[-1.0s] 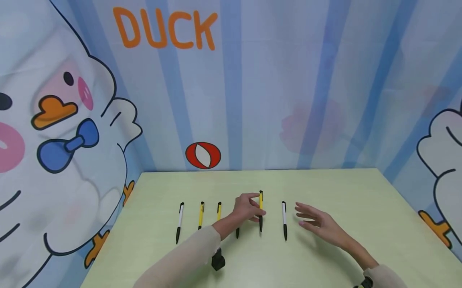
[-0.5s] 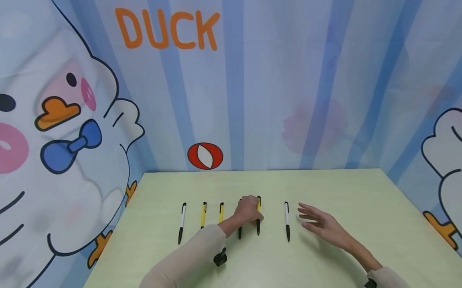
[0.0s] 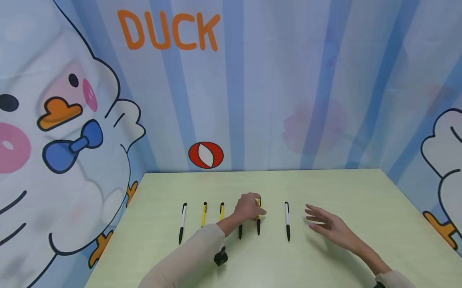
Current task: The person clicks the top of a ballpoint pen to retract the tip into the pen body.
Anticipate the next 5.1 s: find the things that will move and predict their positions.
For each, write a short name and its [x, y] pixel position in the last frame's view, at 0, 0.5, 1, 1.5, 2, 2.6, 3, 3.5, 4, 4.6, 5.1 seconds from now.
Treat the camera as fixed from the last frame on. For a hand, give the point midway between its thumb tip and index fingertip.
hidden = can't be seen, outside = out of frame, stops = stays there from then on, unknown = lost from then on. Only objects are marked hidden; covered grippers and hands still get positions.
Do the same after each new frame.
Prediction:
white and black ballpoint pen: [287, 221] [287, 221] [288, 219] [267, 211] [247, 214] [239, 217] [251, 219] [257, 219] [258, 218] [259, 218] [252, 218]
left hand: [261, 200] [284, 211] [283, 210] [266, 199] [247, 200] [240, 199] [249, 201] [255, 202] [257, 201] [257, 201] [251, 204]
right hand: [300, 209] [307, 211] [314, 212] [308, 211] [295, 208] [276, 202] [266, 201] [257, 206] [256, 205] [258, 201] [278, 197]

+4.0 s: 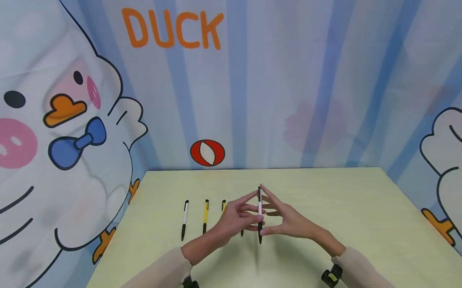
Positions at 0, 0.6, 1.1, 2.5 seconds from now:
white and black ballpoint pen: [260, 214] [261, 214] [254, 215] [282, 210]
left hand: [258, 199] [259, 199] [253, 201] [280, 199]
right hand: [258, 202] [260, 199] [280, 194] [312, 194]

